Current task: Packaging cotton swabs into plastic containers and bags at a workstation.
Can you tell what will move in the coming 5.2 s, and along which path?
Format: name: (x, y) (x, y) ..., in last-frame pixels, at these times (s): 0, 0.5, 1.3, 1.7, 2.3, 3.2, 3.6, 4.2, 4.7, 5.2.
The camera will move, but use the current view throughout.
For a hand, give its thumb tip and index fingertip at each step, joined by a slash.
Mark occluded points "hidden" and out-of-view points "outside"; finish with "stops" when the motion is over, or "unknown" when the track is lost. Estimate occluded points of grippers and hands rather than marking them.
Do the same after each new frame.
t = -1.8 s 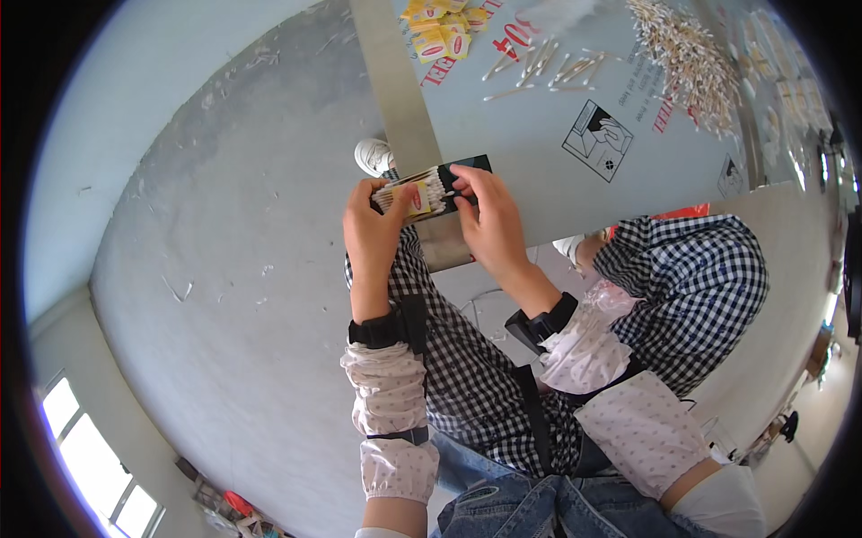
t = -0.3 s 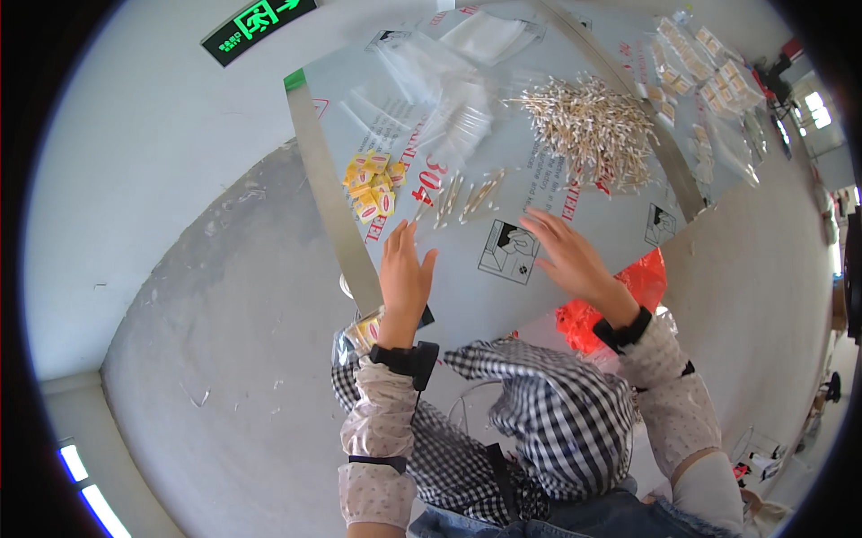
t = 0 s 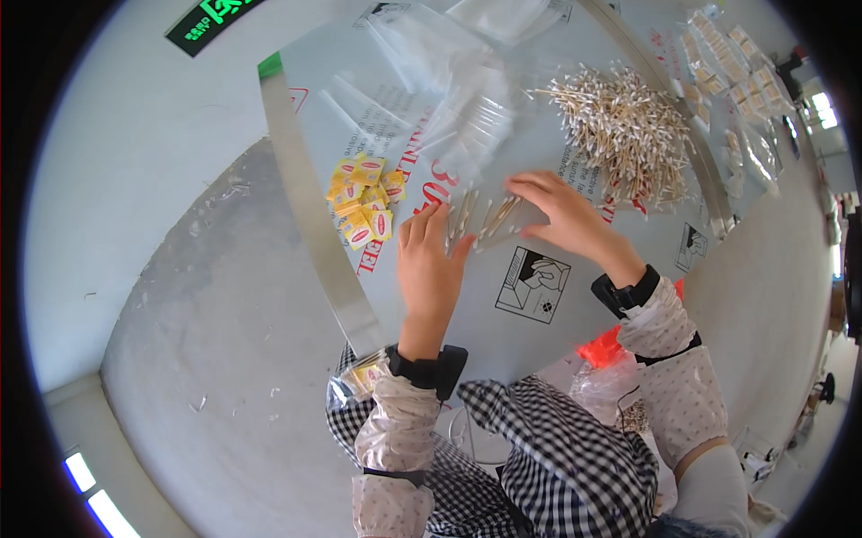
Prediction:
small bunch of cotton swabs: (480, 218) (504, 257) (475, 280) (480, 283) (504, 279) (491, 273) (492, 270) (477, 251) (491, 277) (484, 281)
single cotton swab: hidden hidden (447, 290) (428, 300) hidden hidden hidden hidden hidden hidden
single cotton swab: hidden hidden hidden hidden hidden (539, 264) (532, 309) hidden hidden hidden
left hand: (465, 237)/(442, 204) (484, 289)/(492, 268) (448, 325)/(438, 307) (422, 320)/(417, 319) (548, 290)/(488, 257) (536, 308)/(471, 267) (544, 325)/(457, 274) (530, 266)/(457, 226) (436, 325)/(392, 288) (422, 306)/(411, 258)
right hand: (528, 227)/(511, 183) (516, 289)/(502, 279) (488, 277)/(479, 266) (504, 285)/(495, 276) (565, 266)/(559, 247) (566, 263)/(563, 260) (558, 306)/(553, 299) (564, 260)/(558, 246) (540, 245)/(530, 215) (532, 266)/(511, 230)

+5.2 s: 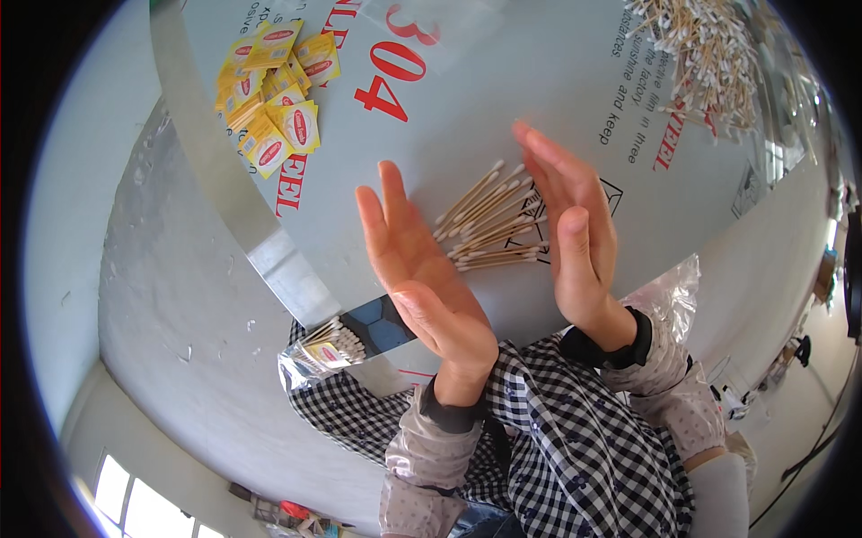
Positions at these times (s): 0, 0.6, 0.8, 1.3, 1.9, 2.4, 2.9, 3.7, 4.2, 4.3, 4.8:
small bunch of cotton swabs: (490, 221) (482, 223) (484, 225) (482, 233) (484, 231) (477, 199) (496, 229) (469, 236) (479, 233) stops
single cotton swab: hidden hidden hidden hidden (591, 239) (678, 289) hidden hidden hidden hidden hidden
left hand: (377, 294)/(357, 184) (398, 299)/(339, 208) (532, 271)/(427, 210) (539, 285)/(448, 233) (524, 306)/(435, 262) (567, 227)/(467, 152) (564, 287)/(449, 199) (381, 304)/(348, 210) (524, 284)/(455, 224) (514, 274)/(434, 221) (533, 275)/(441, 219)
right hand: (587, 210)/(538, 129) (528, 198)/(524, 157) (519, 206)/(500, 183) (515, 212)/(511, 199) (607, 246)/(608, 240) (678, 292)/(676, 287) (669, 254)/(686, 205) unknown

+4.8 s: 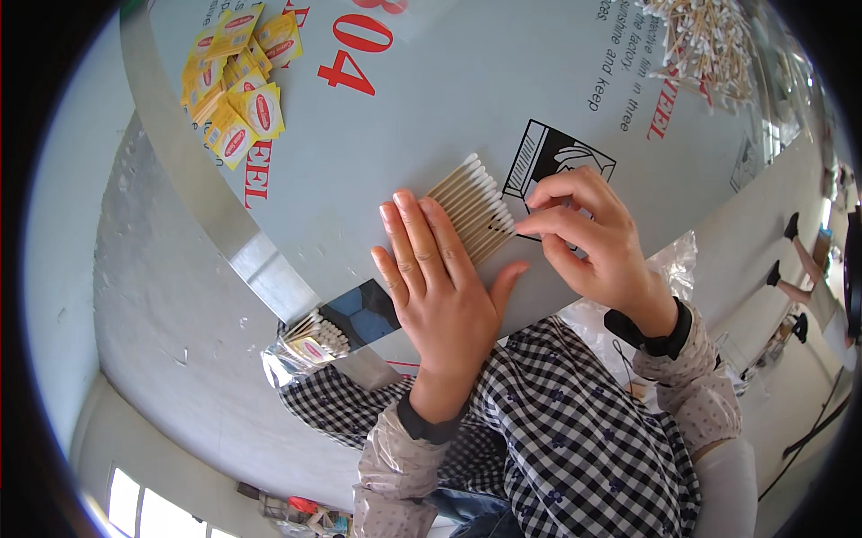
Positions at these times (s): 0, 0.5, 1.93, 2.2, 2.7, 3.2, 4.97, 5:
right hand: (548, 228)/(534, 226) (547, 217)/(533, 218) (536, 189)/(516, 184) (536, 192)/(515, 187) (530, 190)/(511, 183) (524, 178)/(496, 165) (515, 192)/(521, 175) (517, 193)/(523, 176)

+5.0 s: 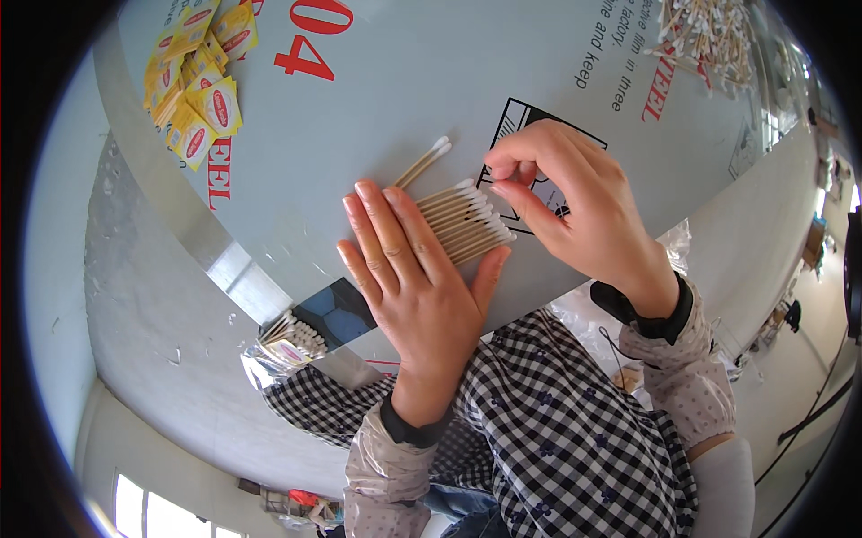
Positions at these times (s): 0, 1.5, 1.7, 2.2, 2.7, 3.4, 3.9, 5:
single cotton swab: hidden (556, 207) (515, 202) (529, 206) (519, 210) (691, 289) hidden hidden
right hand: (498, 180)/(503, 161) (589, 195)/(581, 186) (519, 198)/(527, 191) (506, 192)/(517, 186) (508, 191)/(506, 189) (679, 295)/(682, 291) (666, 246)/(670, 246) (498, 191)/(492, 179)

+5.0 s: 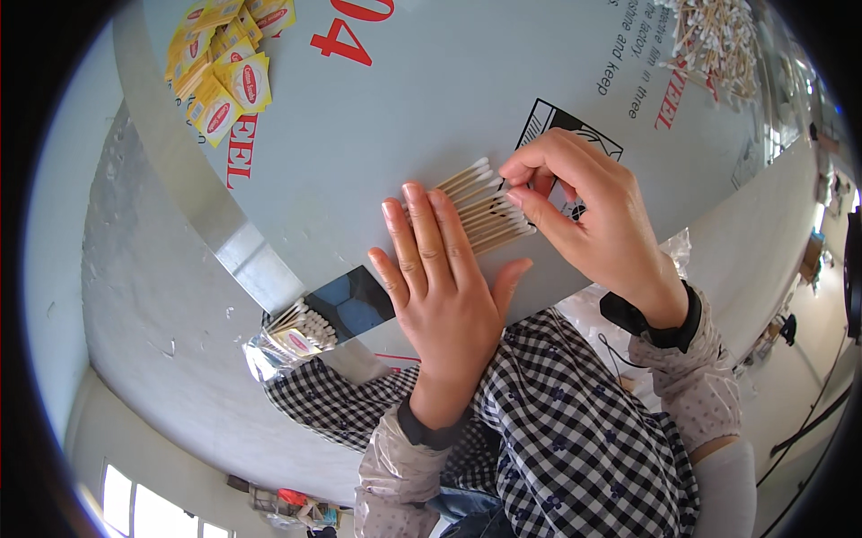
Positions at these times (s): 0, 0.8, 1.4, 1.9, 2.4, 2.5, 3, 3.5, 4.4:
single cotton swab: hidden hidden hidden hidden (690, 80) (685, 81) (428, 177) hidden hidden
right hand: (522, 188)/(519, 176) (531, 189)/(526, 171) (532, 190)/(520, 169) (733, 274)/(733, 265) (710, 106)/(713, 94) (707, 104)/(709, 92) (484, 169)/(476, 160) (544, 198)/(532, 153) (563, 230)/(551, 233)

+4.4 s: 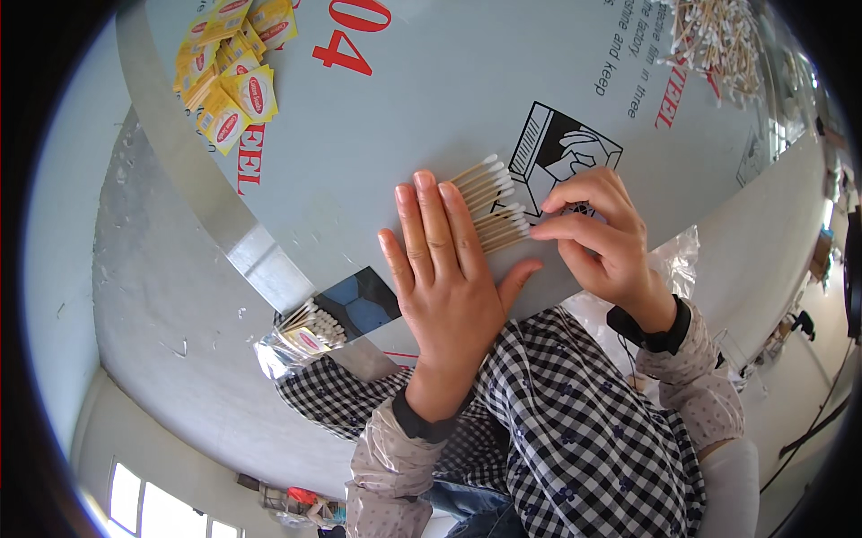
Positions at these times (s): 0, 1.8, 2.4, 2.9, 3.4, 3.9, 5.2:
small bunch of cotton swabs: (478, 211) (482, 214) (483, 218) (484, 224) (474, 231) (443, 258) (381, 395)
right hand: (563, 229)/(550, 232) (551, 189)/(527, 181) (548, 179)/(520, 170) (559, 232)/(559, 222) (508, 190)/(502, 155) (478, 182)/(459, 141) unknown

